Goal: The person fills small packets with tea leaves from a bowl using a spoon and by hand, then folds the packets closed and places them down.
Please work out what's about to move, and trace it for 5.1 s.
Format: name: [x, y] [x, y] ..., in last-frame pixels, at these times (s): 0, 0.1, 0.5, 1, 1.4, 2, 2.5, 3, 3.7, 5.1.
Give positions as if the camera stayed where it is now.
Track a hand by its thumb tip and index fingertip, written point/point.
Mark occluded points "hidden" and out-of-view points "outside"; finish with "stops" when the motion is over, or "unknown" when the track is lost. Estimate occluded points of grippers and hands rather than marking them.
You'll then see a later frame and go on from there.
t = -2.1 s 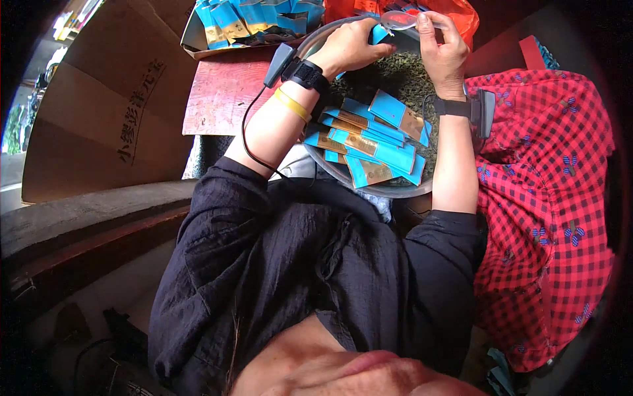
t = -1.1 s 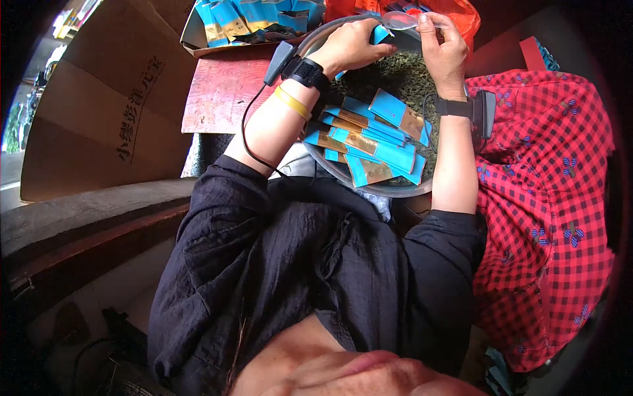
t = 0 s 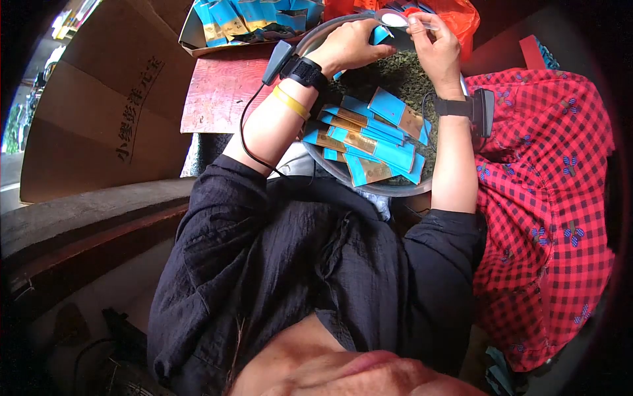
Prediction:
clear plastic spoon: [403, 22] [402, 22] [402, 22] [400, 23] [402, 26] [396, 55] hidden hidden hidden hidden
blue and gold packet: [371, 44] [371, 44] [371, 44] [372, 44] [373, 44] [374, 42] [382, 45] [390, 50] [400, 45] [385, 44]
left hand: [393, 50]/[381, 33] [392, 51]/[381, 32] [391, 51]/[380, 34] [392, 52]/[379, 34] [392, 51]/[377, 37] [390, 51]/[381, 33] [388, 52]/[388, 34] [403, 39]/[393, 17] [389, 39]/[382, 39] [383, 24]/[384, 23]
right hand: [412, 20]/[411, 17] [412, 20]/[411, 17] [412, 20]/[410, 17] [407, 21]/[407, 18] [409, 23]/[410, 21] [407, 22]/[410, 20] [375, 42]/[374, 41] [409, 25]/[404, 18] [389, 56]/[389, 49] [400, 23]/[401, 29]

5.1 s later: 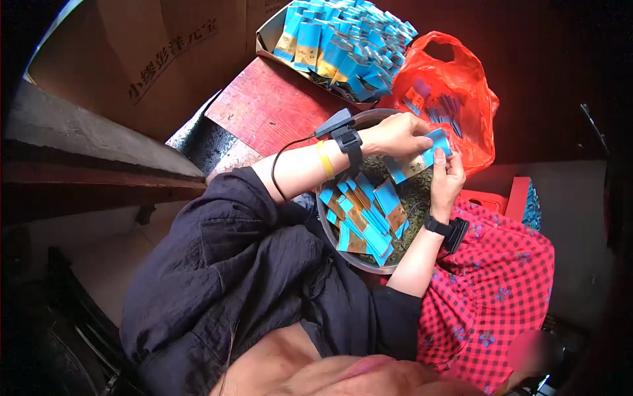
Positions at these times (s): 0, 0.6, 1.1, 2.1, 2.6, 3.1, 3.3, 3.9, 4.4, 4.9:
clear plastic spoon: hidden [413, 165] [414, 167] hidden hidden [428, 175] [428, 175] [428, 175] [416, 168] [403, 165]
blue and gold packet: [418, 157] [307, 52] hidden hidden hidden hidden hidden hidden hidden hidden
blue and gold packet: [392, 208] [392, 208] [392, 208] [392, 208] [392, 208] [392, 208] [392, 209] [411, 158] [407, 144] [391, 148]
left hand: [429, 144]/[427, 141] [315, 46]/[318, 40] [314, 95]/[309, 45] [360, 57]/[349, 22] [362, 54]/[346, 17] [386, 72]/[388, 34] [413, 138]/[422, 111] [429, 170]/[433, 172] [407, 156]/[418, 139] [401, 170]/[397, 148]
right hand: [439, 150]/[436, 152] [435, 151]/[432, 142] [432, 154]/[430, 144] [357, 68]/[371, 42] [357, 71]/[377, 44] [419, 185]/[419, 180] [393, 216]/[406, 200] [410, 171]/[402, 161] [427, 158]/[423, 172] [411, 154]/[409, 157]

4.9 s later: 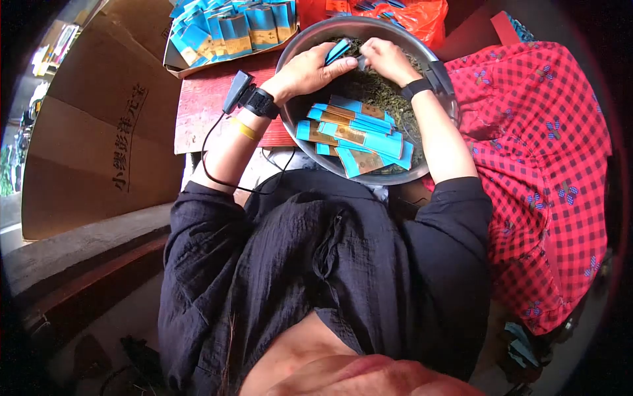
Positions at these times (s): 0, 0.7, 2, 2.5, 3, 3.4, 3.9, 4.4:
clear plastic spoon: [363, 61] [372, 32] [379, 36] [362, 47] [357, 56] [380, 37] [373, 33] [361, 52]
right hand: [362, 48]/[365, 51] [386, 16]/[376, 23] [393, 14]/[388, 24] [362, 26]/[367, 28] [355, 44]/[357, 45] [394, 13]/[388, 25] [379, 18]/[381, 21] [362, 33]/[363, 42]

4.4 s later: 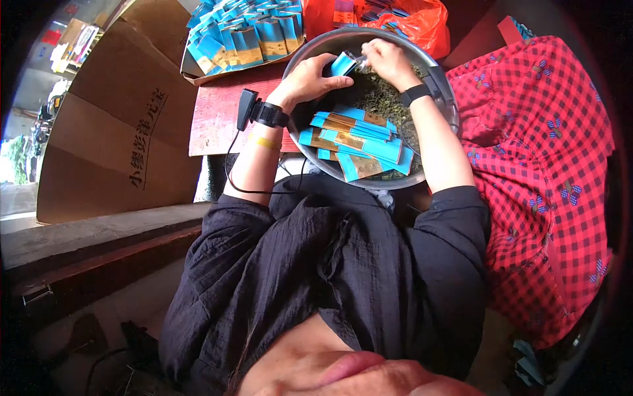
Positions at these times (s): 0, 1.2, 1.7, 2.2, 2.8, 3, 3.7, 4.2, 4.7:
clear plastic spoon: [363, 62] [374, 45] hidden hidden hidden hidden hidden [358, 72] [368, 67]
blue and gold packet: [340, 67] [339, 68] [335, 71] [334, 81] [335, 73] [333, 72] [338, 66] [366, 59] [378, 48]
left hand: [350, 85]/[337, 70] [350, 81]/[338, 63] [348, 79]/[336, 53] [336, 67]/[336, 69] [336, 62]/[339, 66] [333, 61]/[334, 65] [332, 60]/[333, 58] [332, 58]/[335, 54] [340, 67]/[341, 67]
right hand: [363, 44]/[366, 52] [384, 24]/[384, 31] [347, 66]/[347, 59] [347, 72]/[342, 66] [344, 67]/[344, 56] [347, 54]/[347, 43] [340, 70]/[338, 68] [372, 46]/[372, 42] [387, 27]/[396, 34]

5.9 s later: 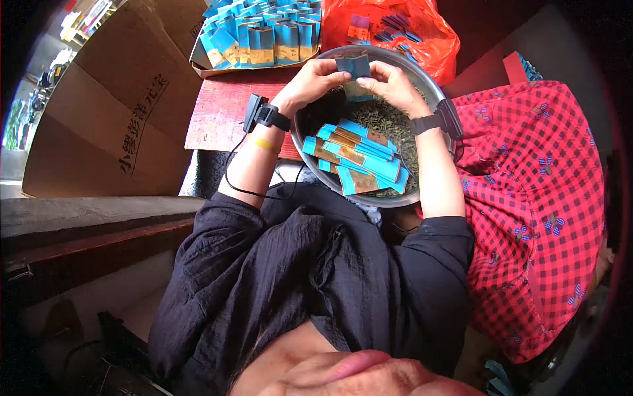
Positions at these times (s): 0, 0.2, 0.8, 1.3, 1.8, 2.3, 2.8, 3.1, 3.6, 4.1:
blue and gold packet: [355, 78] [354, 73] [355, 73] [363, 71] [349, 76] [341, 52] [298, 31] [297, 30] [298, 41] hidden
left hand: [349, 75]/[353, 67] [347, 71]/[352, 65] [348, 74]/[351, 71] [346, 68]/[348, 64] [354, 78]/[356, 70] [329, 50]/[329, 51] [297, 37]/[297, 38] [288, 37]/[287, 40] [292, 51]/[292, 50] [325, 48]/[321, 47]
right hand: [360, 83]/[358, 75] [360, 75]/[360, 68] [365, 68]/[364, 62] [371, 61]/[372, 58] [368, 63]/[360, 57] [369, 57]/[367, 49] [379, 59]/[374, 54] [377, 65]/[373, 61] [370, 67]/[363, 64] [348, 138]/[348, 119]

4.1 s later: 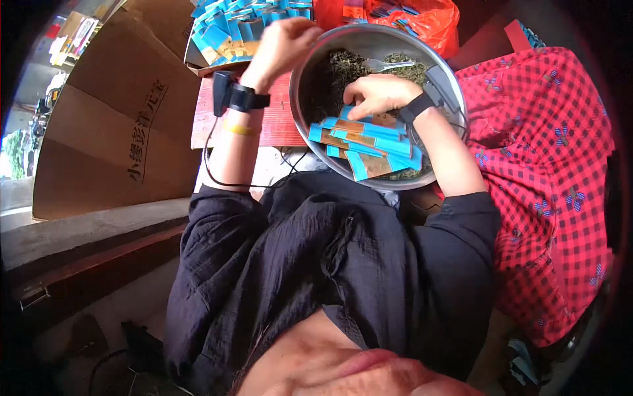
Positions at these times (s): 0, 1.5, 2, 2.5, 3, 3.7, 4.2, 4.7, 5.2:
clear plastic spoon: [388, 65] hidden hidden hidden [381, 64] [375, 68] [378, 54] [374, 62] [371, 69]
blue and gold packet: [372, 117] [343, 67] [351, 77] [355, 75] [346, 62] stops
left hand: [317, 30]/[313, 30] [350, 80]/[353, 75] [365, 94]/[360, 62] [365, 95]/[352, 67] [362, 78]/[346, 62] stops
right hand: [354, 119]/[352, 100] [354, 48]/[342, 54] [355, 69]/[338, 59] [364, 72]/[353, 66] [393, 68]/[392, 65] [382, 64]/[382, 61] [385, 30]/[381, 44] [356, 43]/[368, 45] [370, 51]/[375, 64]

